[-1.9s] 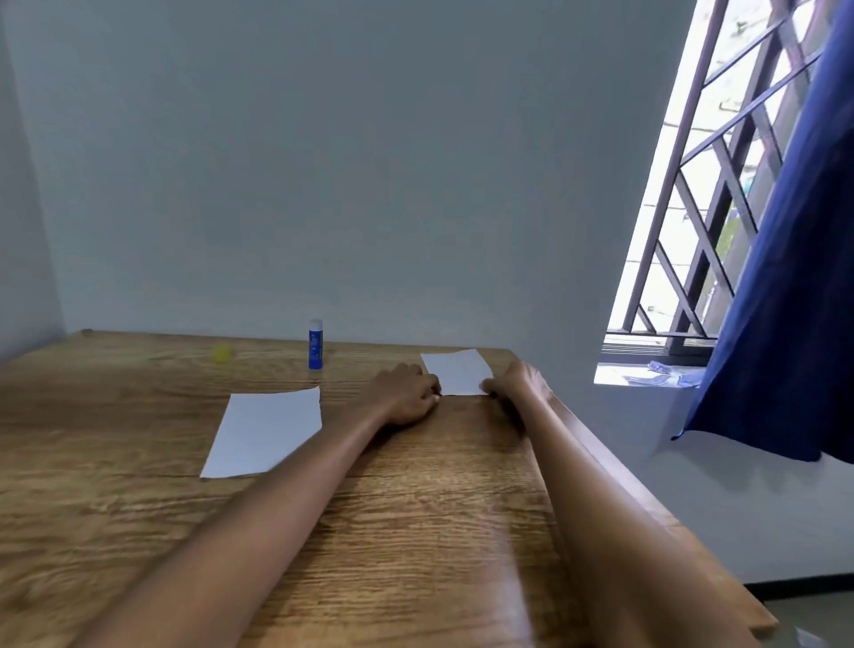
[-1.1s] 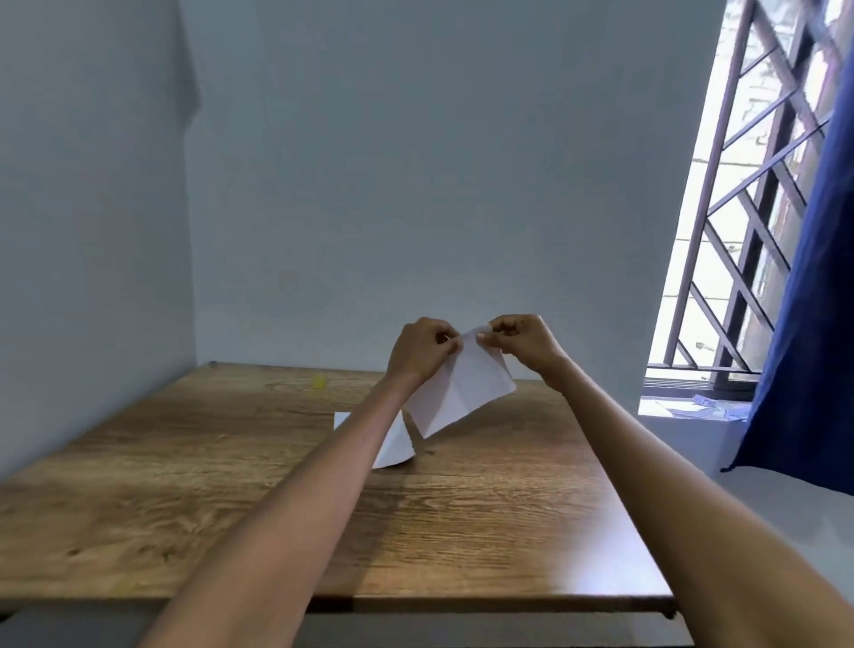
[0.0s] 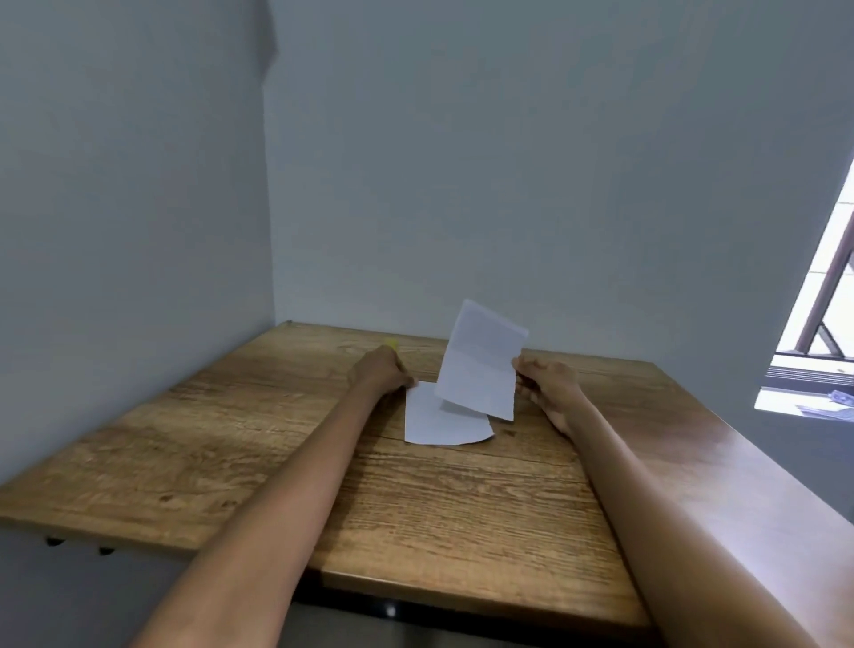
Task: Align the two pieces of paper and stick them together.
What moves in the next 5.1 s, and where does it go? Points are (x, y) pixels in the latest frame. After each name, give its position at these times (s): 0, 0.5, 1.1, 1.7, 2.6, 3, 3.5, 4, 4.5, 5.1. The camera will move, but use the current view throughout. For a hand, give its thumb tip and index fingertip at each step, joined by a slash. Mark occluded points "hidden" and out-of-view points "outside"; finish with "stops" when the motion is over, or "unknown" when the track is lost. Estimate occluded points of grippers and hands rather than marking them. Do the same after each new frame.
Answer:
white paper sheet with a crease: (482, 361) (480, 366) (464, 386) (439, 366) (437, 376) (436, 376) (439, 378) (440, 378) (446, 374) (450, 366)
white paper sheet: (442, 420) (443, 422) (413, 389) (443, 416) hidden hidden hidden hidden hidden hidden
left hand: (415, 379)/(407, 382) (409, 381)/(401, 378) (403, 340)/(401, 332) (393, 330)/(390, 319) (395, 334)/(390, 324) (394, 335)/(392, 325) (398, 335)/(395, 324) (399, 338)/(396, 327) (411, 347)/(413, 342) (412, 347)/(419, 353)
right hand: (512, 361)/(505, 363) (509, 361)/(503, 364) (493, 368)/(487, 372) (466, 350)/(461, 355) (466, 360)/(462, 369) (465, 361)/(463, 369) (468, 364)/(465, 369) (469, 363)/(468, 371) (475, 357)/(475, 363) (481, 352)/(479, 353)

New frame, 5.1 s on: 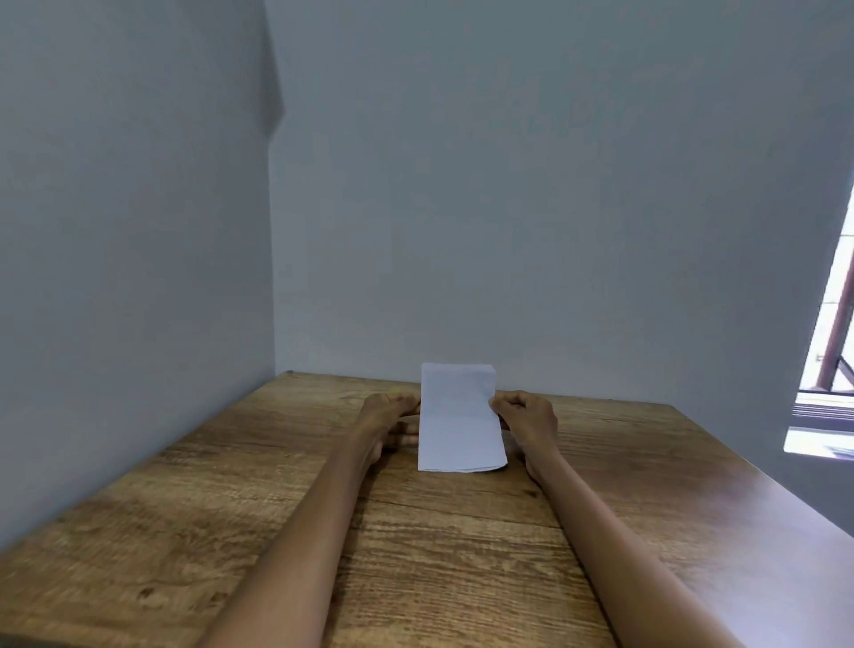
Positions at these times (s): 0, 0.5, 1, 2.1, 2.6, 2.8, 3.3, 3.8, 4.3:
white paper sheet with a crease: (460, 417) (459, 418) (456, 417) (460, 460) (449, 453) (448, 454) (441, 428) (443, 439) (426, 429)
left hand: (419, 397)/(427, 404) (428, 400)/(426, 404) (424, 400)/(426, 407) (459, 400)/(462, 411) (446, 395)/(452, 403) (448, 391)/(448, 403) (419, 375)/(416, 375) (439, 363)/(413, 343) (400, 357)/(399, 364)
right hand: (492, 401)/(491, 402) (492, 399)/(492, 398) (485, 398)/(481, 401) (463, 390)/(461, 391) (470, 402)/(470, 405) (471, 400)/(471, 405) (489, 389)/(487, 392) (468, 395)/(465, 406) (451, 415)/(452, 423)

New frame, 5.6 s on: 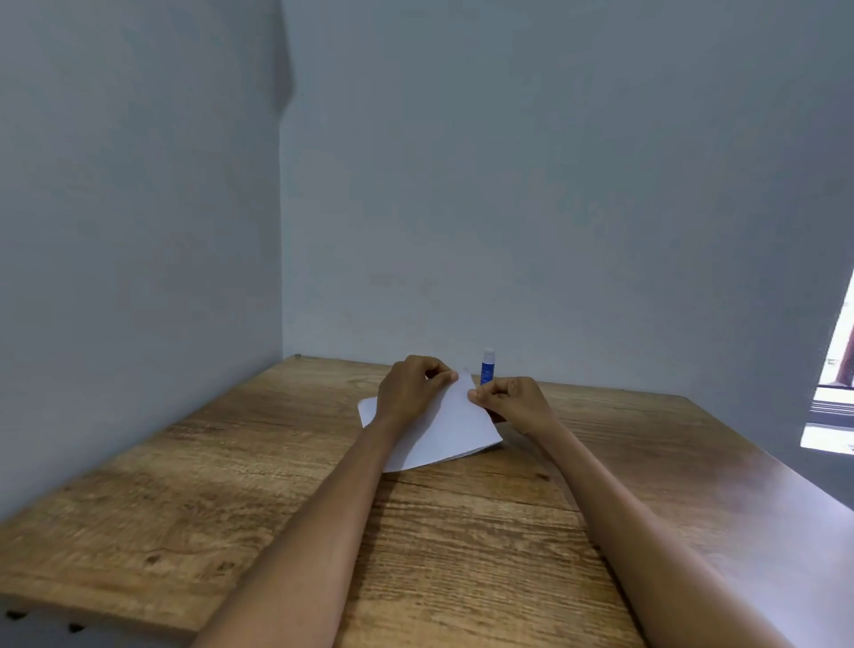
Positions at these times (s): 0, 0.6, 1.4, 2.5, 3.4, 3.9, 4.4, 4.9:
white paper sheet with a crease: (438, 425) (449, 426) (446, 425) (437, 414) (442, 436) (434, 406) (447, 393) (428, 369)
left hand: (452, 369)/(451, 378) (457, 377)/(457, 385) (452, 362)/(453, 365) (421, 349)/(423, 369) (446, 361)/(445, 366) (388, 346)/(391, 354) (387, 342)/(390, 351) (356, 343)/(360, 350)
right hand: (468, 393)/(470, 401) (478, 379)/(477, 387) (468, 378)/(467, 390) (480, 375)/(479, 384) (454, 388)/(462, 403) (474, 388)/(477, 392) (466, 373)/(467, 383) (463, 388)/(458, 392)

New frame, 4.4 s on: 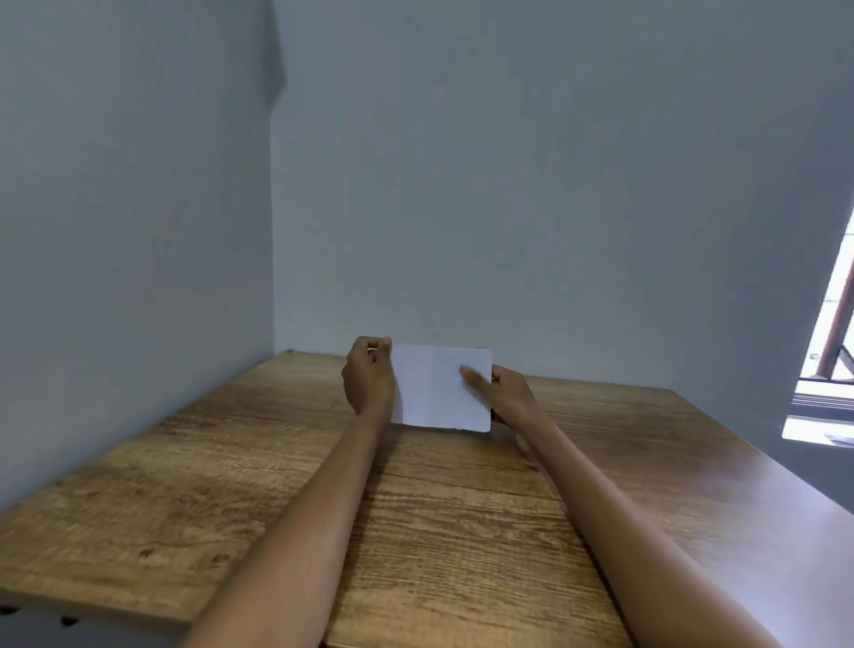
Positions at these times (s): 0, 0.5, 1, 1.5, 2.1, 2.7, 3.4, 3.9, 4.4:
white paper sheet with a crease: (440, 387) (421, 364) (454, 385) (461, 388) (460, 397) (464, 423) (454, 368) (432, 353) (444, 356)
left hand: (381, 338)/(383, 347) (349, 338)/(354, 345) (396, 337)/(399, 349) (406, 336)/(411, 352) (418, 347)/(424, 370) (459, 378)/(449, 396) (418, 339)/(416, 361) (390, 334)/(392, 357) (403, 338)/(403, 357)
right hand: (459, 367)/(460, 378) (455, 383)/(451, 387) (472, 367)/(474, 373) (510, 351)/(491, 378) (504, 350)/(496, 380) (486, 354)/(496, 386) (453, 376)/(455, 384) (444, 398)/(450, 407) (460, 375)/(469, 394)

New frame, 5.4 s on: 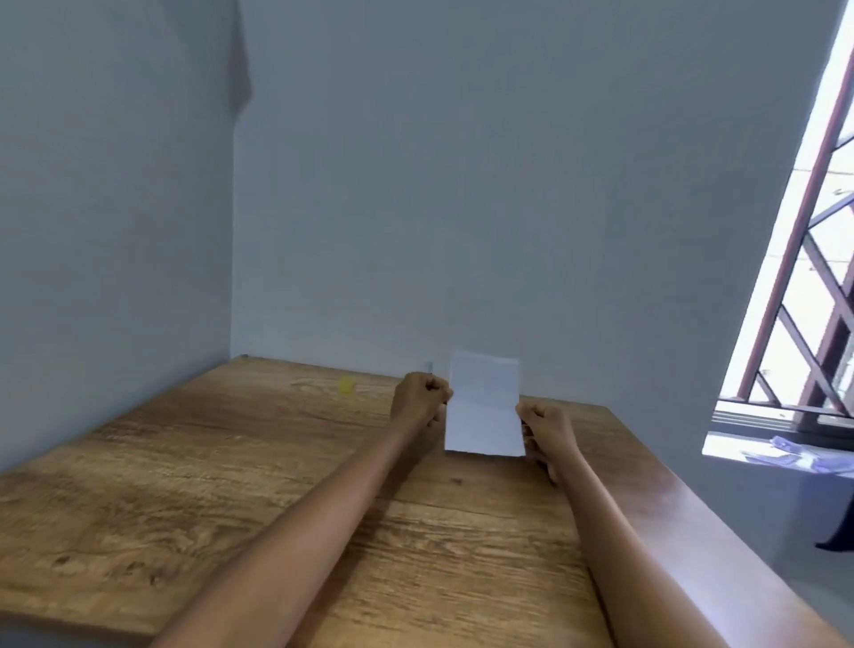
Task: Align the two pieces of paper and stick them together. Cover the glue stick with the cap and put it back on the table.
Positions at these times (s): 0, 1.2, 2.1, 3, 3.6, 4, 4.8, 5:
white paper sheet with a crease: (484, 405) (530, 427) stops
blue glue stick: (428, 367) (428, 367) (382, 351) (382, 349) (374, 353) (386, 361) (374, 361) (385, 361)
left hand: (446, 390)/(448, 395) (388, 374)/(395, 377) (386, 341)/(396, 353) (385, 343)/(394, 349) (380, 343)/(389, 343) (391, 356)/(400, 355) (380, 354)/(386, 352) (391, 357)/(396, 353)
right hand: (519, 407)/(512, 422) (422, 394)/(441, 380) (379, 376)/(374, 369) (373, 366)/(360, 367) (374, 367)/(373, 367) (369, 381)/(383, 386) (370, 381)/(363, 386) (368, 377)/(390, 381)

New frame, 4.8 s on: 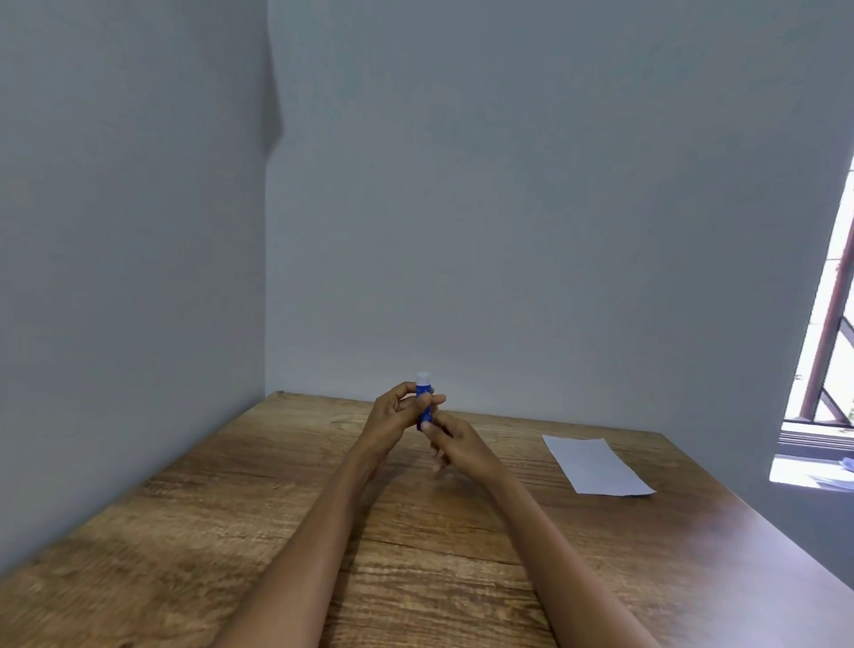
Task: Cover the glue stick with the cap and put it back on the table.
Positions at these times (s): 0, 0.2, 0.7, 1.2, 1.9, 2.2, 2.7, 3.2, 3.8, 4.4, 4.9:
blue glue stick: (424, 399) (436, 399) (430, 396) (435, 403) (426, 398) (427, 398) (420, 400) (427, 397) (421, 393) (404, 397) (351, 392)
left hand: (431, 393)/(434, 389) (441, 395)/(445, 390) (438, 391)/(441, 387) (442, 397)/(446, 392) (432, 391)/(437, 385) (432, 392)/(437, 387) (424, 390)/(431, 386) (433, 391)/(437, 386) (429, 392)/(432, 382) (413, 411)/(410, 398) (357, 396)/(356, 383)
right hand: (420, 420)/(412, 426) (419, 417)/(441, 420) (419, 421)/(434, 417) (414, 419)/(436, 422) (414, 420)/(432, 421) (419, 418)/(422, 422) (424, 416)/(414, 427) (420, 418)/(420, 425) (420, 414)/(420, 425) (423, 431)/(431, 403) (382, 422)/(377, 403)

